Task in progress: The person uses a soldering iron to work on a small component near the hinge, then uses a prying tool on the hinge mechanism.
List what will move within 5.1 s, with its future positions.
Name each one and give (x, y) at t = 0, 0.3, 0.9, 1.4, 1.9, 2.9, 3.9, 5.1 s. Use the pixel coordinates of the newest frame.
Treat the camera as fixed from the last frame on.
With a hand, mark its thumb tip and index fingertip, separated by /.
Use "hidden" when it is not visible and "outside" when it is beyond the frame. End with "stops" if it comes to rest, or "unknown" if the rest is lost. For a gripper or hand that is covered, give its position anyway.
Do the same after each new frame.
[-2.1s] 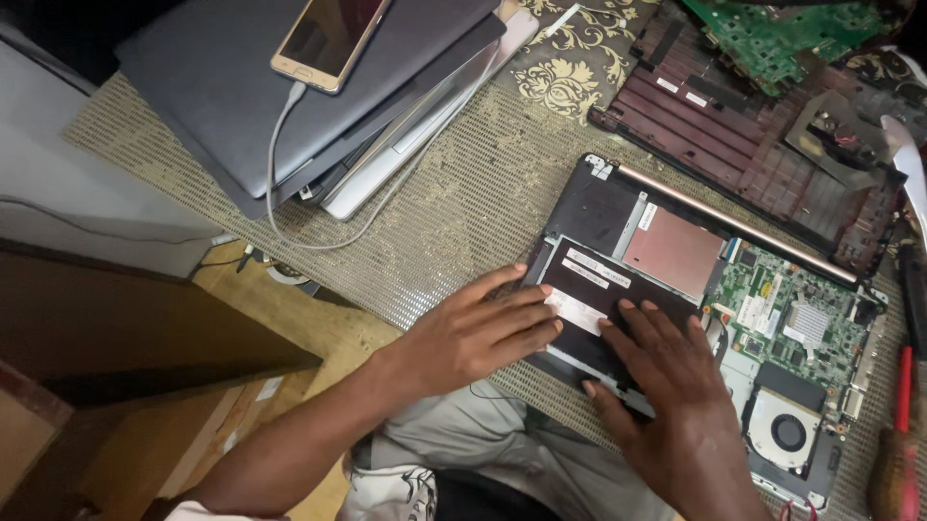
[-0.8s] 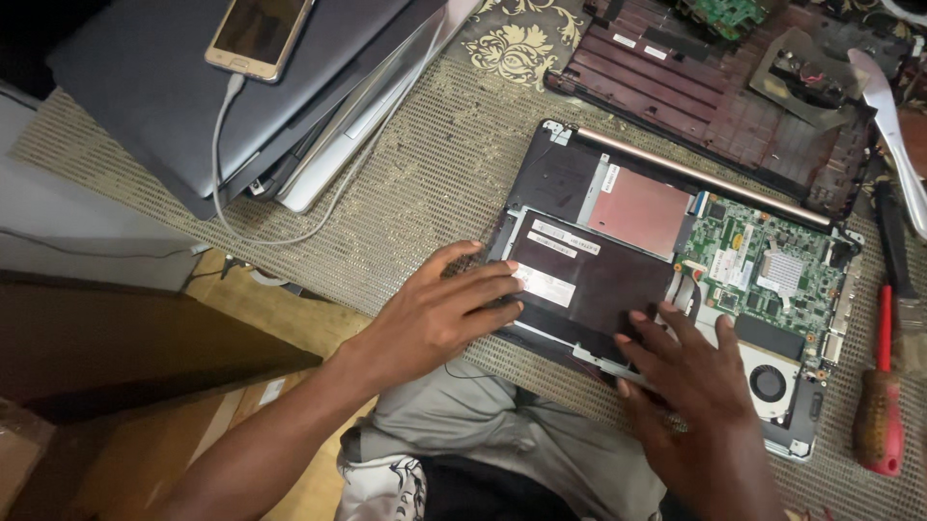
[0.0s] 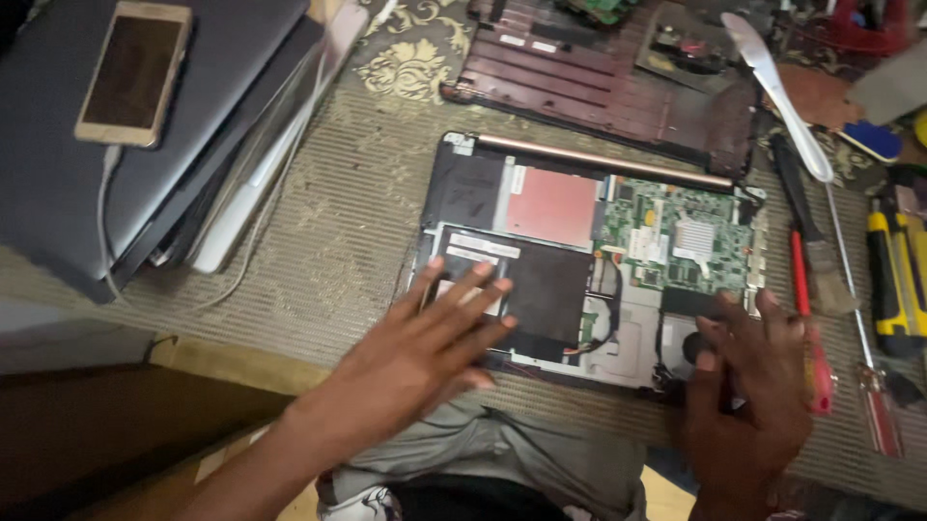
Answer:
left hand: (492, 395)/(522, 331) (586, 396)/(613, 298) (580, 390)/(598, 294) (558, 387)/(574, 290) (561, 381)/(568, 291) (545, 352)/(560, 299) (538, 237)/(564, 199) (558, 258)/(608, 176)
right hand: (720, 359)/(699, 336) (727, 372)/(708, 347) (723, 364)/(706, 341) (722, 366)/(705, 341) (591, 368)/(601, 315) (563, 357)/(575, 296) (763, 390)/(740, 368) (743, 374)/(720, 358)

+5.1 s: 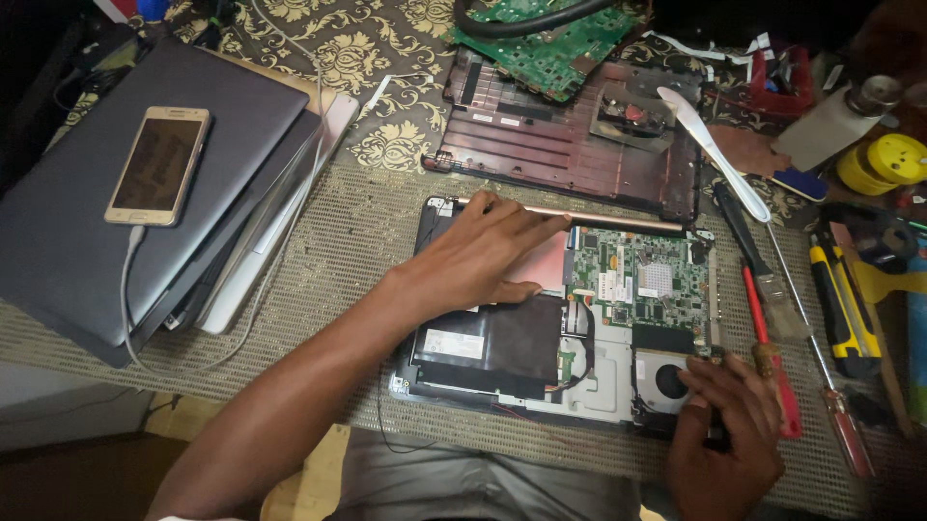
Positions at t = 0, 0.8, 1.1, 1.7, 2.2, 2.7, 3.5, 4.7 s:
left hand: (532, 301)/(566, 228) (495, 299)/(510, 264) (494, 290)/(498, 279) (510, 297)/(506, 277) (526, 311)/(543, 274) (525, 310)/(541, 273) (578, 315)/(594, 259) (415, 371)/(404, 309)
right hand: (707, 398)/(684, 385) (704, 393)/(682, 384) (706, 395)/(683, 381) (706, 395)/(681, 387) (716, 400)/(688, 385) (768, 403)/(740, 385) (777, 395)/(759, 378) (852, 195)/(861, 179)

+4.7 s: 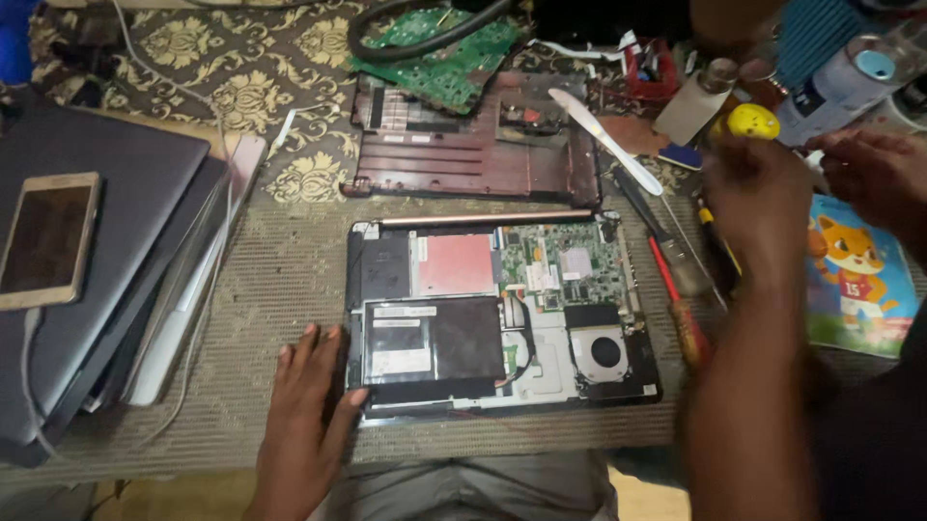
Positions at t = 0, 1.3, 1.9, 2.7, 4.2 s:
copper heat sink plate: (633, 135) (633, 135) (659, 135) (610, 176) (555, 246)
right hand: (711, 165)/(716, 150) (653, 165)/(654, 140) (697, 127)/(695, 148) (641, 177)/(644, 178) (599, 260)/(567, 236)

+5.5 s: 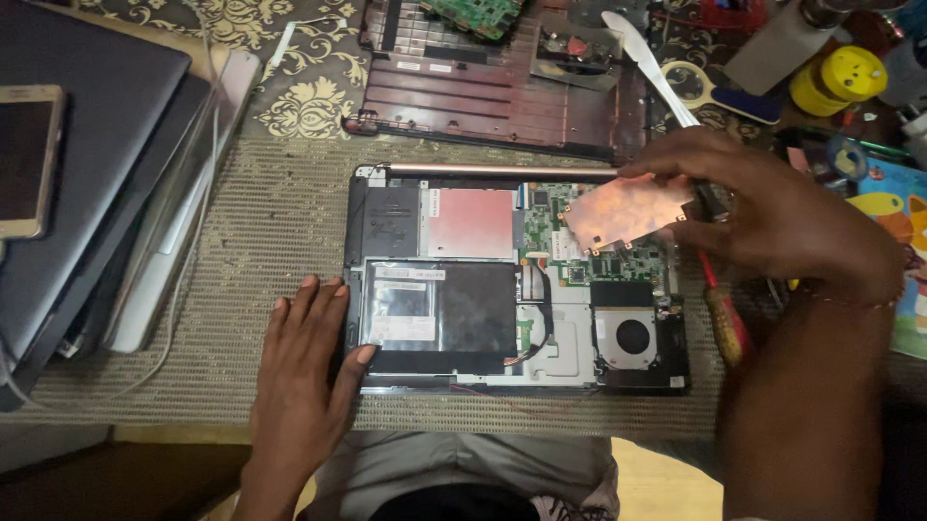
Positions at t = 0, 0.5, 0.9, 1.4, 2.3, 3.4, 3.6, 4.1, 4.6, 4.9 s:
copper heat sink plate: (627, 211) (604, 256) (604, 278) (613, 240) (611, 235) (700, 89) (691, 82) (695, 85) (689, 85) (689, 89)
left hand: (367, 357)/(347, 298) (367, 360)/(344, 300) (363, 373)/(345, 303) (519, 445)/(522, 360) (554, 462)/(551, 381) (541, 473)/(551, 386) (522, 452)/(525, 353) (491, 349)/(462, 254) (501, 323)/(459, 253) (489, 324)/(490, 248)
right hand: (663, 242)/(625, 185) (650, 275)/(602, 233) (648, 295)/(596, 262) (658, 266)/(619, 221) (654, 265)/(616, 227) (722, 101)/(758, 77) (717, 102)/(747, 77) (709, 104)/(740, 86) stops

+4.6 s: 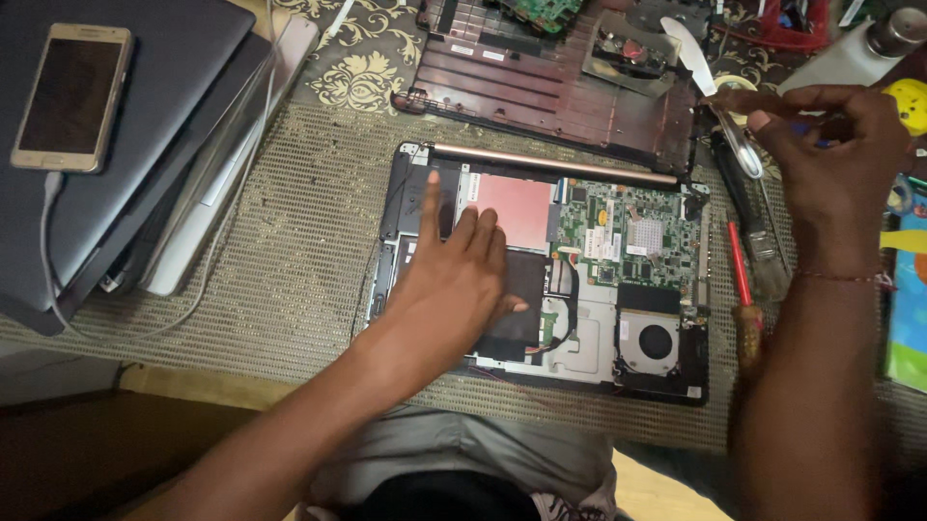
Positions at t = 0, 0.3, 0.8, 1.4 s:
copper heat sink plate: (746, 101) (745, 105) (745, 110) (731, 118)
left hand: (529, 316)/(495, 241) (517, 314)/(529, 239) (553, 354)/(589, 294) (556, 356)/(582, 296)
right hand: (762, 123)/(797, 112) (758, 122)/(800, 113) (747, 126)/(791, 116) (729, 132)/(742, 125)

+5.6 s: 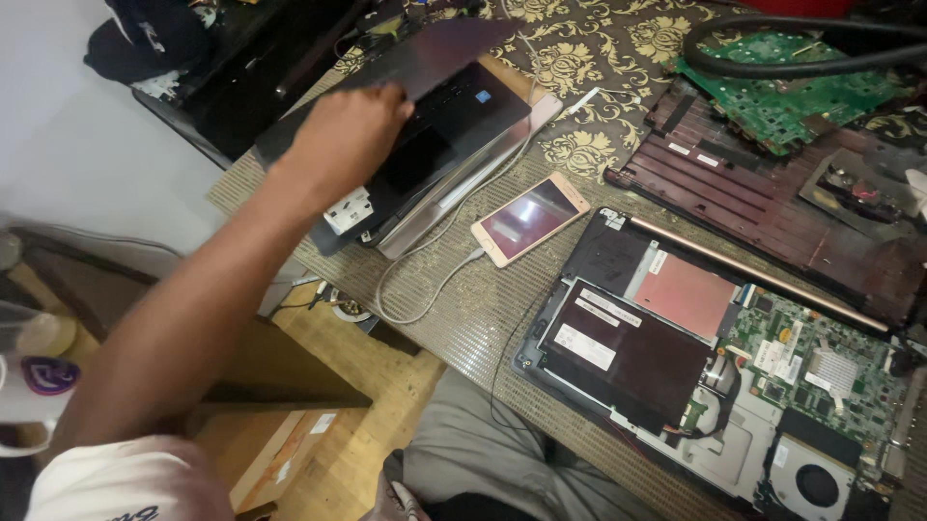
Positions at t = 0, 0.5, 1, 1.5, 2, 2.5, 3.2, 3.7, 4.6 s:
dark gray laptop with lid logo: (398, 101) (394, 123) stops
optical drive mechanism with metal frame: (860, 194) (860, 194) (860, 194) (860, 194) (860, 194) (860, 194) (860, 194) (863, 196) outside
left hand: (413, 122)/(391, 130) (433, 189)/(420, 178) (506, 257)/(522, 207) (569, 416)/(585, 321) (570, 412)/(576, 319) (600, 308)/(605, 228) (656, 203)/(663, 167) (660, 209)/(652, 173) (667, 212)/(657, 180)

